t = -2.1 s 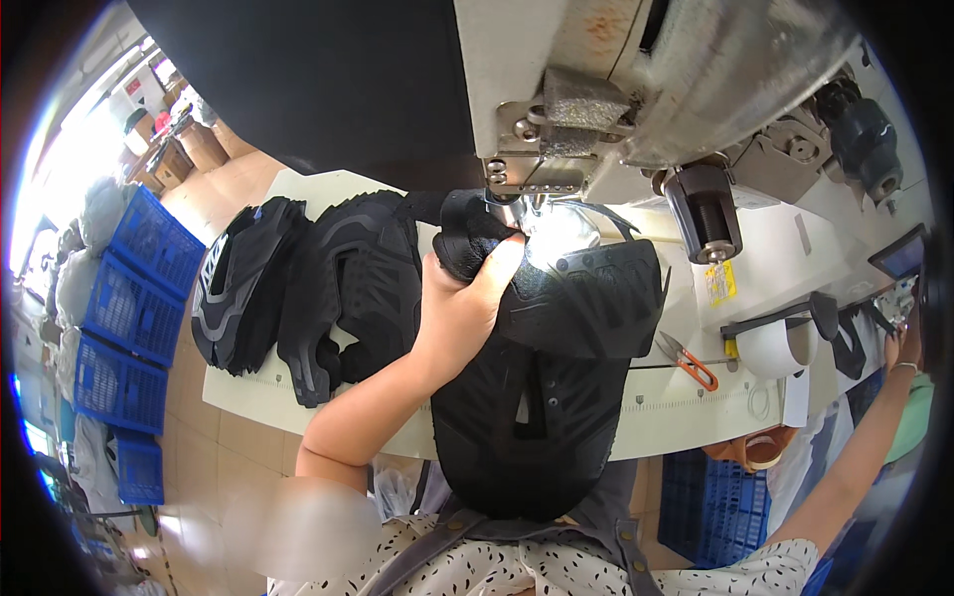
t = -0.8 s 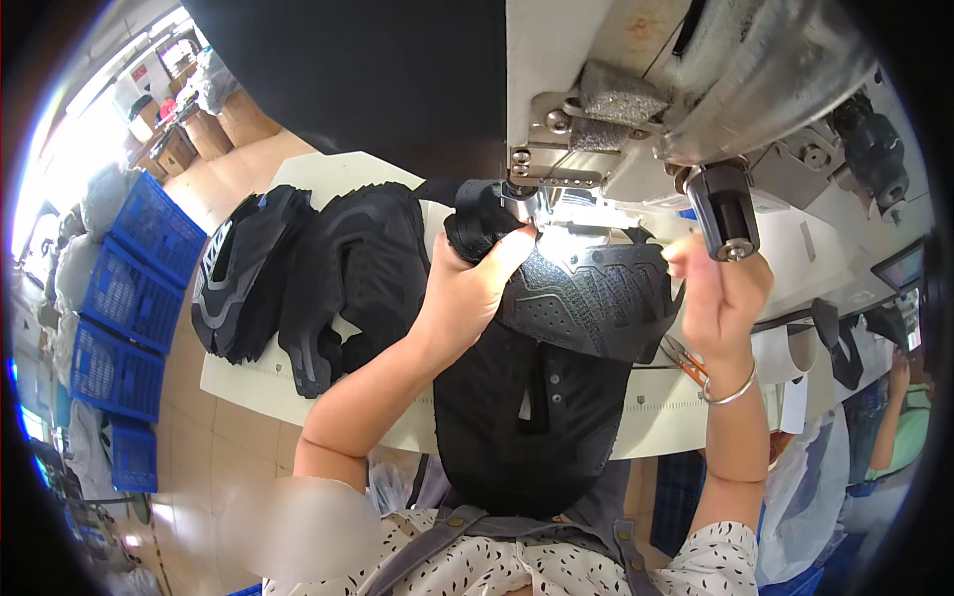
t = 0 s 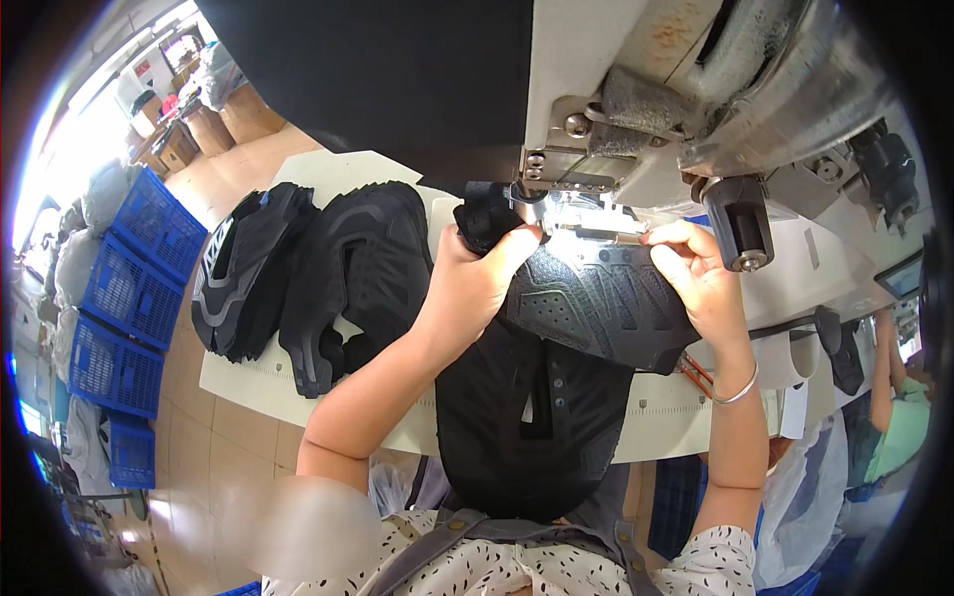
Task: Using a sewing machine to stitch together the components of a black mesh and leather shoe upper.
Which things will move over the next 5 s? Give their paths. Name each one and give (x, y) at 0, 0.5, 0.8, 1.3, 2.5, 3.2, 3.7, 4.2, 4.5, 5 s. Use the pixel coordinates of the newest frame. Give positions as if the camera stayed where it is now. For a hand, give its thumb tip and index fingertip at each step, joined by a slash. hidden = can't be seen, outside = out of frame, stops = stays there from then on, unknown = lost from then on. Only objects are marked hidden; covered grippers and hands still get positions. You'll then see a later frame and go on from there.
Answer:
black shoe upper: (569, 292) (566, 295) (566, 299) (562, 300) (539, 302) (566, 309) (562, 299) (557, 263) (555, 254) (328, 176)
left hand: (534, 231)/(538, 232) (528, 232)/(532, 228) (528, 231)/(531, 227) (522, 227)/(530, 223) (541, 311)/(556, 316) (501, 316)/(516, 311) (479, 311)/(483, 312) (480, 234)/(483, 236) (471, 218)/(468, 221) (324, 201)/(319, 175)
right hand: (657, 258)/(650, 248) (658, 264)/(645, 250) (659, 268)/(647, 253) (656, 274)/(644, 256) (669, 278)/(677, 246) (662, 344)/(673, 298) (674, 357)/(674, 322) (675, 285)/(669, 256) (675, 275)/(666, 246) (647, 238)/(638, 223)

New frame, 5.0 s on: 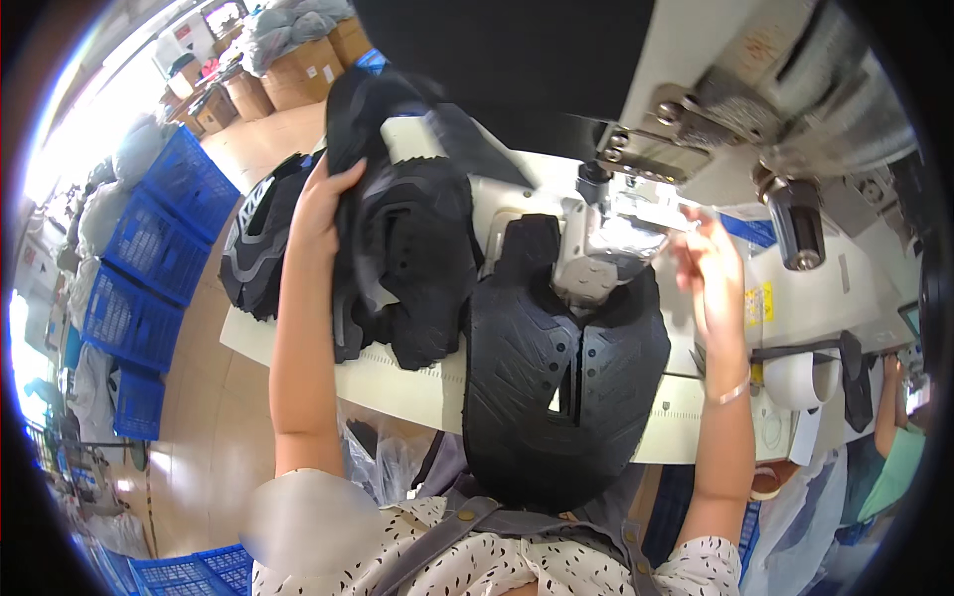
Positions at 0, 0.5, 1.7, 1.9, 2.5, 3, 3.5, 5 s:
black shoe upper: (380, 142) (401, 256) stops
black shoe upper: (563, 372) (563, 372) (576, 375) (576, 374) (597, 379) (600, 311) (613, 302) (613, 266)
left hand: (374, 166)/(370, 140) (359, 238)/(345, 215) (520, 407)/(486, 333) (520, 395)/(496, 349) (539, 352)/(584, 306) (532, 296)/(566, 253) (570, 312)/(578, 315) (583, 322)/(588, 319)
right hand: (691, 241)/(683, 225) (655, 330)/(665, 317) (657, 370)/(684, 326) (658, 370)/(674, 339) (699, 315)/(683, 292) (702, 317)/(701, 271) (683, 364)/(696, 316) (630, 318)/(618, 332)

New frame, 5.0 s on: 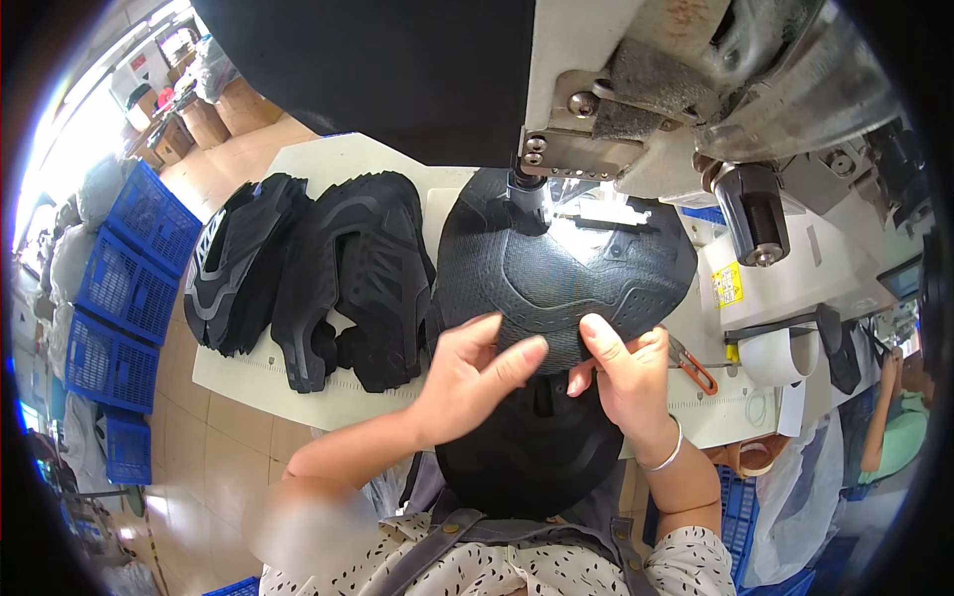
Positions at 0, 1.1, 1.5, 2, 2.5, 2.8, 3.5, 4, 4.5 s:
black shoe upper: (563, 268) (556, 288) (564, 283) (568, 278) (565, 281) (555, 285) (547, 301) (560, 297) (563, 311)
left hand: (536, 332)/(542, 326) (532, 255)/(543, 253) (538, 254)/(547, 244) (538, 246)/(549, 237) (531, 233)/(537, 234) (519, 237)/(529, 255) (558, 320)/(565, 332) (514, 303)/(531, 305) (475, 336)/(479, 334)
right hand: (587, 321)/(576, 336) (673, 266)/(667, 233) (675, 255)/(666, 231) (669, 254)/(662, 230) (668, 260)/(661, 232) (663, 285)/(663, 257) (658, 241)/(654, 210) (701, 261)/(689, 255) (659, 352)/(681, 305)

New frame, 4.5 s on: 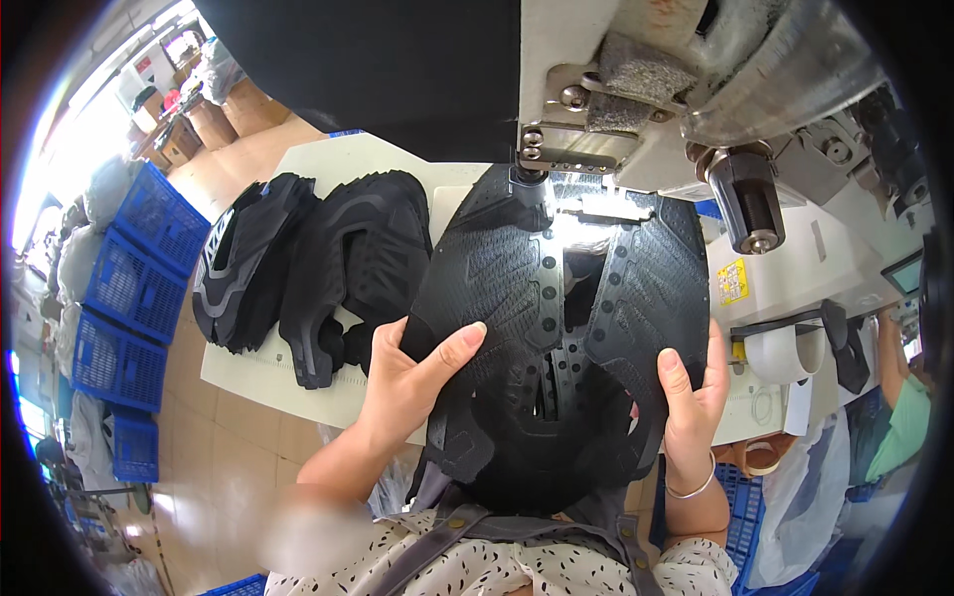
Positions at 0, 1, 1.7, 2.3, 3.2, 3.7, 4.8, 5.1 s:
black shoe upper: (566, 305) (555, 241) (364, 292) (372, 275) (356, 265) stops
black shoe upper: (544, 410) (544, 410) (544, 410) (544, 410) (550, 380) (545, 347) (569, 306) (574, 299)
left hand: (480, 331)/(484, 329) (475, 227)/(474, 228) (301, 271)/(298, 249) (344, 255)/(333, 189) (431, 384)/(438, 430) (499, 330)/(536, 285) (528, 301)/(559, 273) (517, 311)/(531, 313)
right hand: (664, 347)/(685, 300) (667, 248)/(666, 215) (648, 238)/(638, 222) (616, 328)/(637, 282) (638, 364)/(630, 335) (653, 306)/(636, 279) (658, 339)/(661, 290) (662, 339)/(664, 306)

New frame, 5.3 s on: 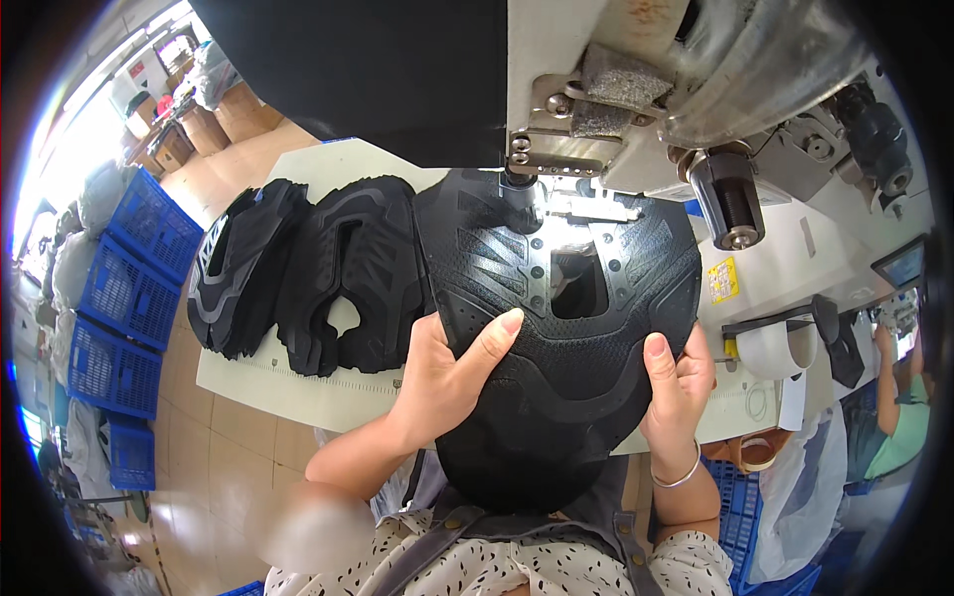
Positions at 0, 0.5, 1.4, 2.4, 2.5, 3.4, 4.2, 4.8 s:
black shoe upper: (563, 298) (564, 287) (567, 265) (545, 280) (545, 281) (559, 279) (551, 283) (551, 296)
left hand: (513, 318)/(520, 338) (513, 291)/(526, 299) (501, 224)/(515, 220) (535, 293)/(549, 308) (531, 290)/(547, 305) (521, 266)/(534, 280) (507, 236)/(519, 249) (544, 306)/(549, 340)
right hand: (653, 334)/(652, 303) (654, 312)/(649, 290) (622, 296)/(618, 293) (661, 327)/(658, 315) (673, 277)/(674, 251) (661, 252)/(658, 229) (658, 287)/(655, 254) (628, 326)/(635, 288)

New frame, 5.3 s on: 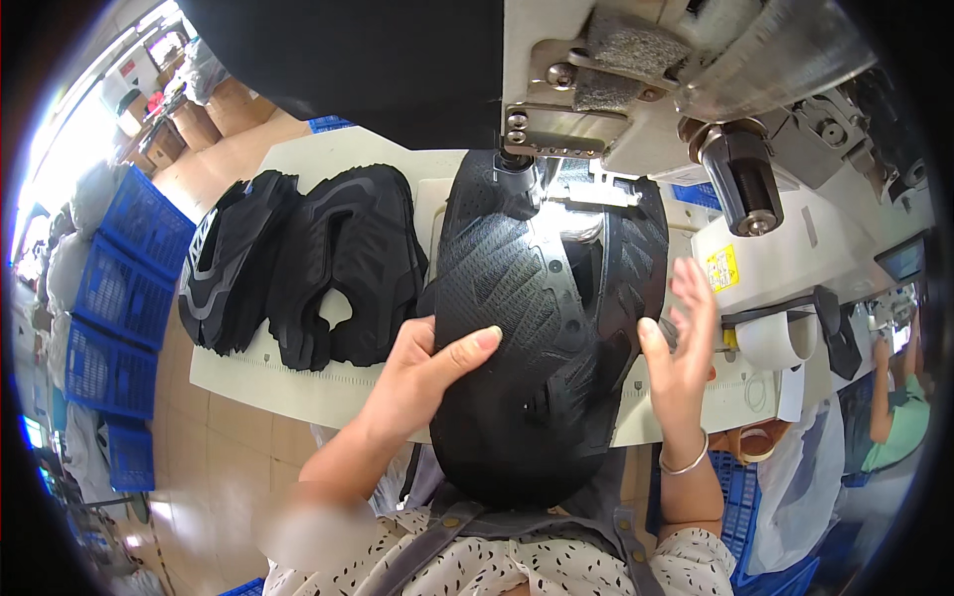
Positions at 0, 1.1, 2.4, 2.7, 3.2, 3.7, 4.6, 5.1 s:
black shoe upper: (549, 286) (551, 236) (344, 262) stops
black shoe upper: (525, 425) (525, 425) (525, 425) (525, 425) (529, 378) (538, 371) (544, 300) (557, 291)
left hand: (489, 331)/(509, 334) (458, 235)/(424, 240) (307, 249)/(290, 217) (483, 367)/(445, 278) (482, 370)/(448, 288) (476, 370)/(444, 307) (484, 287)/(508, 241) (502, 298)/(513, 279)
right hand: (645, 331)/(674, 279) (652, 278)/(648, 256) (612, 319)/(623, 283) (622, 309)/(627, 278) (629, 317)/(635, 306) (594, 379)/(595, 343) (655, 297)/(634, 259) (644, 346)/(648, 293)

